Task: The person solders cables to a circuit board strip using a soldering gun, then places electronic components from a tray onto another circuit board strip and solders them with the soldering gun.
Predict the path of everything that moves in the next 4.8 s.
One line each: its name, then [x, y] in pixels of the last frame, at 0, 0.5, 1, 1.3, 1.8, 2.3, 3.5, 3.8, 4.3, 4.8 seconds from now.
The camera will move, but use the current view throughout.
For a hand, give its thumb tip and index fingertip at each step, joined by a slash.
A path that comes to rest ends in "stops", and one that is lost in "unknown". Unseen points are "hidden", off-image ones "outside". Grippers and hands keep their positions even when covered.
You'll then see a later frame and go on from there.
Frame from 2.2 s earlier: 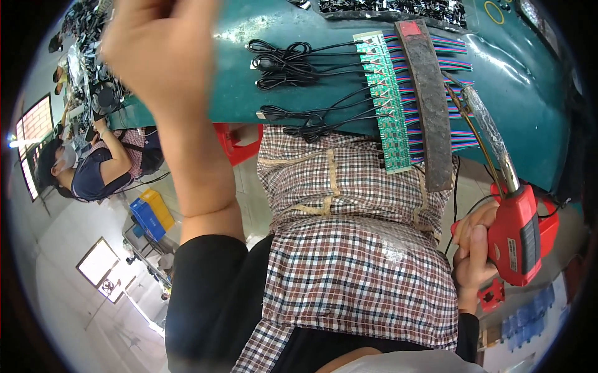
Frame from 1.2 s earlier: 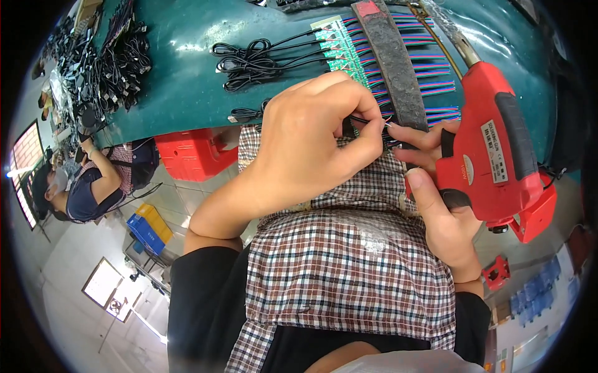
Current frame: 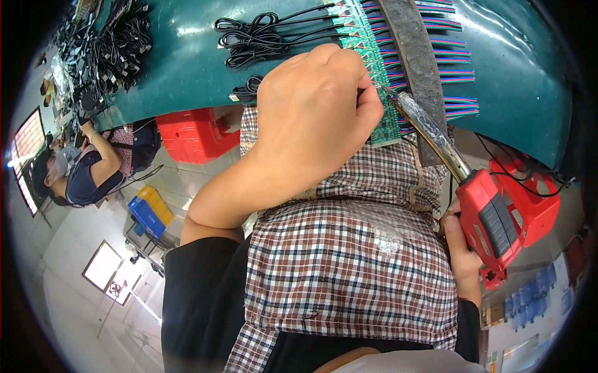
red soldering gun: [480, 194] [482, 193] [494, 202] [499, 207] [499, 206] [483, 200] [516, 202] [534, 196] [527, 193] [526, 185]
coiled black USB cable: [360, 94] [362, 94] [361, 94] [360, 96] [360, 99] [367, 99] [271, 75] stops
left hand: [359, 85]/[352, 87] [361, 86]/[355, 85] [363, 89]/[358, 87] [370, 95]/[371, 89] [365, 91]/[364, 89] [366, 93]/[362, 91] [364, 91]/[360, 91] [364, 89]/[362, 82] outside unknown
right hand: [447, 218]/[450, 206] [448, 219]/[449, 208] [453, 222]/[458, 218] [456, 223]/[465, 216] [457, 224]/[464, 217] [446, 228]/[452, 210] [470, 217]/[478, 201] [489, 210]/[496, 192] [489, 203]/[496, 189] [488, 198]/[493, 183]

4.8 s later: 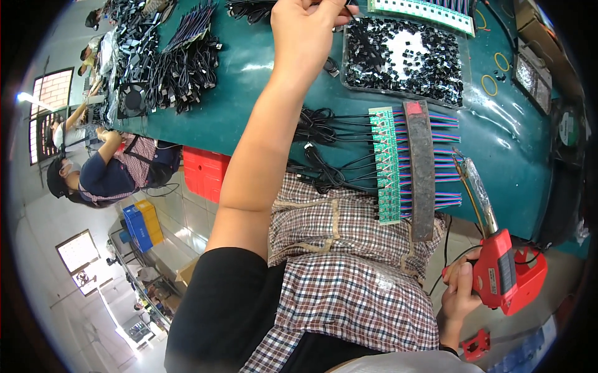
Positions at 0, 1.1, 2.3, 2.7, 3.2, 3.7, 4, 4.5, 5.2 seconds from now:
red soldering gun: [496, 252] [488, 260] [459, 264] [456, 263] [455, 263] [463, 269] [465, 269] [459, 269] [461, 270]
coiled black USB cable: [335, 19] [365, 189] [376, 191] [376, 192] [376, 191] [376, 192] [371, 191] [371, 188] [376, 188]
left hand: outside [381, 184]/[375, 185] [383, 179]/[373, 187] [384, 178]/[374, 186] [383, 178]/[373, 186] [385, 178]/[373, 186] [383, 181]/[374, 186] [377, 181]/[375, 182] [377, 181]/[376, 182]
right hand: [462, 264]/[469, 253] [450, 273]/[456, 259] [428, 286]/[431, 275] [419, 286]/[427, 272] [419, 285]/[428, 272] [431, 284]/[433, 282] [431, 286]/[434, 282] stops

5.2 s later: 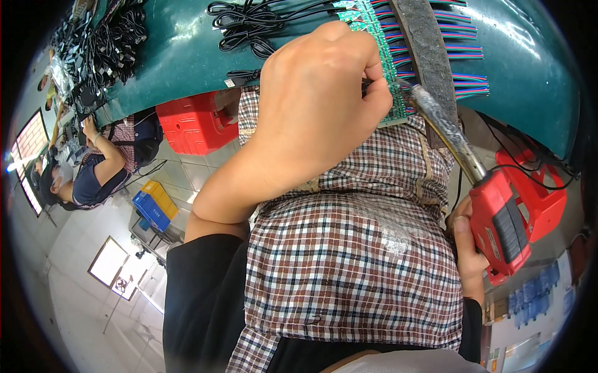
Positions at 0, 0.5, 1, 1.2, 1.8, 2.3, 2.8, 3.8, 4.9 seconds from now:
red soldering gun: [493, 196] [492, 187] [510, 193] [507, 188] [507, 180] [510, 185] [545, 138] [533, 163] [486, 193]
coiled black USB cable: [365, 87] [367, 88] [308, 94] [285, 97] [285, 97] [285, 97] hidden hidden hidden
coiled black USB cable: hidden hidden hidden outside outside outside [334, 111] [349, 105] [344, 66]
left hand: [365, 76]/[362, 76] [368, 78]/[362, 77] [360, 44]/[352, 36] outside outside outside [384, 105]/[374, 100] [376, 105]/[368, 99] [372, 90]/[371, 85]
right hand: [456, 221]/[460, 205] [454, 212]/[458, 198] [470, 208]/[476, 194] [468, 208]/[475, 193] [469, 199]/[475, 185] [471, 201]/[478, 188] [454, 170]/[486, 120] [458, 195]/[486, 147] [446, 215]/[454, 194]

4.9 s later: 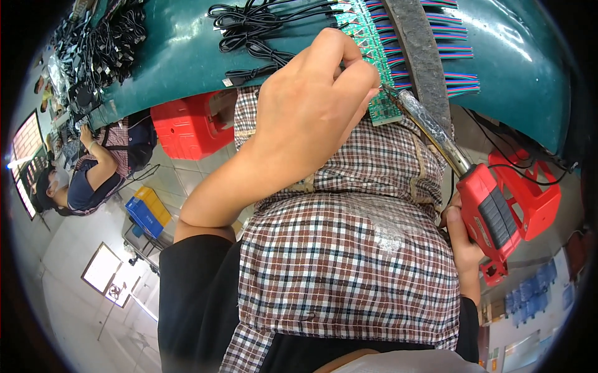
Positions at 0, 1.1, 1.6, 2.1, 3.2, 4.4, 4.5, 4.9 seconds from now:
red soldering gun: [480, 189] [485, 198] [483, 197] [518, 198] [533, 181] [522, 106] [519, 107] [526, 113]
coiled black USB cable: [341, 67] [362, 96] [364, 96] hidden hidden hidden hidden hidden
coiled black USB cable: hidden hidden hidden hidden outside [374, 130] [374, 132] [393, 112]
left hand: [368, 90]/[368, 85] [368, 91]/[365, 85] [366, 91]/[365, 84] [371, 90]/[369, 84] [205, 20]/[206, 11] [413, 132]/[405, 123] [415, 135]/[408, 125] [424, 128]/[418, 124]
right hand: [442, 213]/[449, 192] [443, 222]/[450, 203] [449, 221]/[454, 212] [481, 207]/[488, 196] [511, 197]/[527, 184] [432, 134]/[447, 115] [432, 137]/[445, 119] [435, 138]/[465, 112]

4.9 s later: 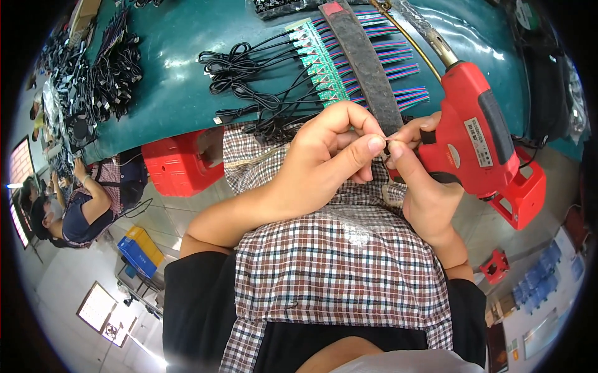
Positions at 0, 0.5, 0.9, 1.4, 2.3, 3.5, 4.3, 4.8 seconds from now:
red soldering gun: [471, 106] [467, 107] [466, 106] [454, 104] [491, 177] [451, 193] [460, 196] [459, 194]
coiled black USB cable: [353, 133] [358, 144] [347, 161] [347, 149] [314, 129] [329, 131] stops
left hand: [379, 141]/[376, 139] [387, 152]/[383, 146] [390, 155]/[385, 150] [385, 142]/[375, 140] [332, 119]/[325, 119] stops
right hand: [393, 148]/[415, 121] [396, 153]/[422, 122] [397, 152]/[418, 125] [394, 152]/[406, 131] [440, 199]/[454, 171] [422, 218]/[425, 204] [428, 219]/[431, 213] [429, 219]/[430, 210]

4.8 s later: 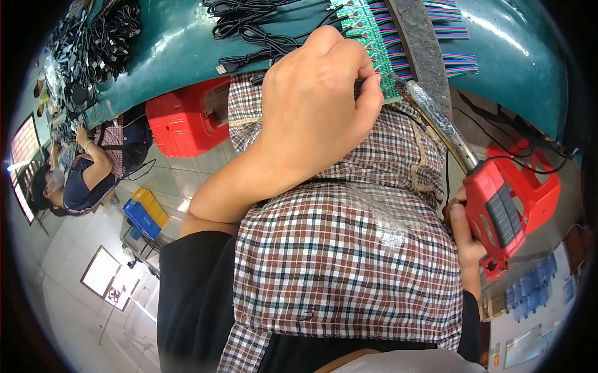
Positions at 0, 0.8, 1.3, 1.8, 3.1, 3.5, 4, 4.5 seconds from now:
red soldering gun: [488, 186] [493, 187] [495, 189] [495, 196] [496, 193] [516, 189] [529, 176] [525, 169]
coiled black USB cable: [359, 88] [358, 86] [359, 86] [354, 84] [362, 82] [266, 61] stops
left hand: [366, 74]/[358, 76] [365, 74]/[357, 73] [365, 76]/[359, 74] [372, 80]/[360, 77] [367, 75]/[360, 71] [365, 79]/[362, 73] [369, 83]/[364, 76] outside
right hand: [452, 208]/[456, 198] [456, 206]/[459, 201] [456, 207]/[461, 204] [458, 211]/[465, 195] [460, 209]/[466, 194] [473, 204]/[479, 184] [488, 192]/[495, 173] [488, 183]/[494, 168]

